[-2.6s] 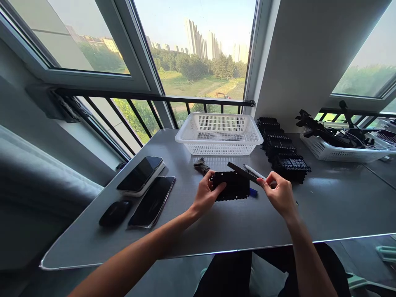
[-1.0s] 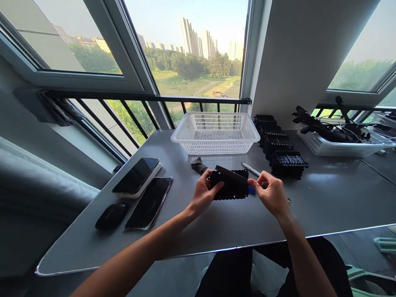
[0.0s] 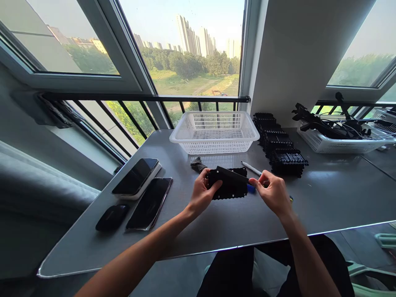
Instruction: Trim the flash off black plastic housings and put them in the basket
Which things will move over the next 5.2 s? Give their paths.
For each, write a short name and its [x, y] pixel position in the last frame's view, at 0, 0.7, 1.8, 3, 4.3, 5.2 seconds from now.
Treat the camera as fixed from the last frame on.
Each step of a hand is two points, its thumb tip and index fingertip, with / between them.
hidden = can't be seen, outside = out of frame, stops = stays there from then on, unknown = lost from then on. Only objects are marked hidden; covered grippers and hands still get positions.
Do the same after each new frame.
flat file with yellow-black handle: [254, 183] [262, 179] [262, 179] [255, 179] [240, 199] [242, 198]
left hand: [225, 181]/[216, 177] [225, 181]/[217, 177] [227, 183]/[218, 179] [219, 174]/[225, 172] [227, 185]/[220, 175] [225, 184]/[215, 176]
right hand: [251, 179]/[262, 187] [256, 177]/[267, 186] [257, 175]/[264, 181] [243, 182]/[245, 180] [234, 190]/[234, 203] [236, 190]/[236, 204]

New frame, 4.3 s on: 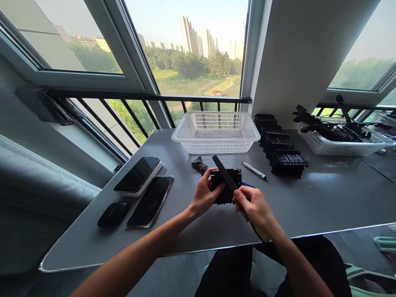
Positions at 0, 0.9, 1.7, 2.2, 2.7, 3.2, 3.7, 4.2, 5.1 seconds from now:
flat file with yellow-black handle: [240, 198] [242, 198] [240, 200] [252, 187] [256, 185] [243, 194] [253, 192] [254, 189] [267, 179]
left hand: [228, 184]/[221, 174] [226, 183]/[216, 176] [226, 185]/[217, 177] [221, 180]/[213, 173] [223, 180]/[213, 173] [224, 181]/[215, 174] [220, 177]/[211, 165] [224, 179]/[219, 163] [227, 181]/[223, 175]
right hand: [234, 190]/[235, 202] [236, 189]/[236, 204] [233, 195]/[236, 211] [248, 183]/[249, 197] [249, 180]/[250, 194] [238, 188]/[240, 202] [243, 185]/[244, 193] [240, 186]/[243, 187] [265, 175]/[260, 182]

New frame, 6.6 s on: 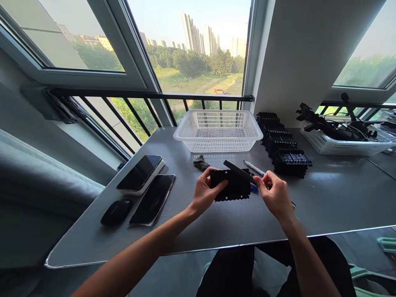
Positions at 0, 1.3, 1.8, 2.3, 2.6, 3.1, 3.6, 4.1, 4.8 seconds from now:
black plastic housing: [230, 186] [233, 188] [233, 191] [233, 190] [234, 190] [235, 189] [239, 189] [243, 191] [243, 192]
flat file with yellow-black handle: [259, 183] [258, 183] [253, 188] [258, 183] [258, 183] [261, 182] [267, 182] stops
left hand: [230, 182]/[221, 176] [230, 184]/[220, 177] [231, 188]/[225, 179] [231, 188]/[229, 179] [231, 187]/[229, 177] [230, 193]/[231, 188] [229, 197]/[236, 193] [235, 197]/[237, 195] [234, 199]/[239, 196]
right hand: [256, 177]/[265, 189] [254, 179]/[264, 190] [250, 182]/[259, 194] [256, 176]/[254, 179] [248, 182]/[252, 174] [249, 184]/[250, 183] [258, 182]/[255, 180] stops

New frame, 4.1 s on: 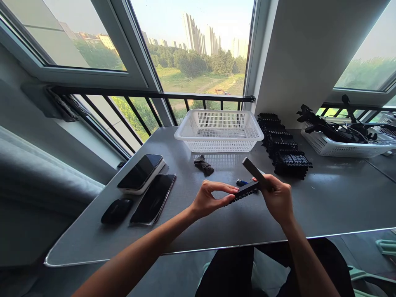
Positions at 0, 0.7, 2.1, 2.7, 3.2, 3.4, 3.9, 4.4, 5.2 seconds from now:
black plastic housing: [243, 191] [244, 192] [245, 192] [245, 191] [243, 192] [244, 191] [241, 193] [241, 188] [232, 181]
left hand: [236, 197]/[238, 195] [234, 200]/[239, 196] [233, 199]/[237, 200] [233, 198]/[235, 199] [232, 199]/[235, 202] [232, 199]/[234, 200] [230, 191]/[231, 194] [224, 173]/[223, 177] [229, 180]/[225, 177]
right hand: [258, 183]/[254, 181] [259, 183]/[255, 181] [260, 185]/[255, 182] [260, 183]/[255, 181] [259, 185]/[255, 181] [260, 184]/[255, 181] [260, 185]/[255, 181] [258, 183]/[257, 180] [260, 175]/[257, 182]

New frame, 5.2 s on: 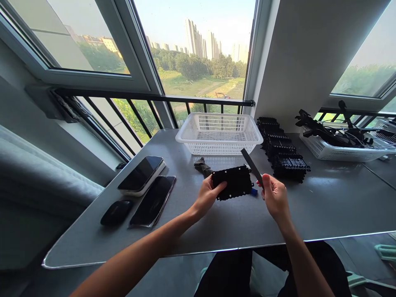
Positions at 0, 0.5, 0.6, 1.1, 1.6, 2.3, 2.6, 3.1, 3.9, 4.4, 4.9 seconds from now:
black plastic housing: [232, 183] [234, 188] [233, 186] [232, 185] [231, 185] [233, 188] [232, 187] [233, 188] [237, 195] [232, 197] [230, 182]
flat file with yellow-black handle: [262, 182] [254, 190] [262, 186] [270, 183] [270, 183] [258, 188] [262, 186] [264, 186] [261, 188] [262, 186] [264, 188]
left hand: [229, 182]/[226, 179] [231, 185]/[227, 182] [229, 184]/[226, 179] [230, 183]/[226, 179] [230, 184]/[225, 179] [230, 185]/[226, 181] [230, 184]/[226, 181] [231, 185]/[227, 182] [236, 192]/[230, 184] [234, 185]/[228, 181] [222, 174]/[223, 172]
right hand: [260, 177]/[257, 184] [247, 184]/[260, 193] [253, 181]/[265, 191] [262, 176]/[272, 188] [262, 176]/[272, 188] [253, 181]/[265, 192] [258, 179]/[268, 190] [256, 180]/[267, 190] [245, 184]/[255, 180] [246, 189]/[251, 191] [248, 184]/[248, 177]

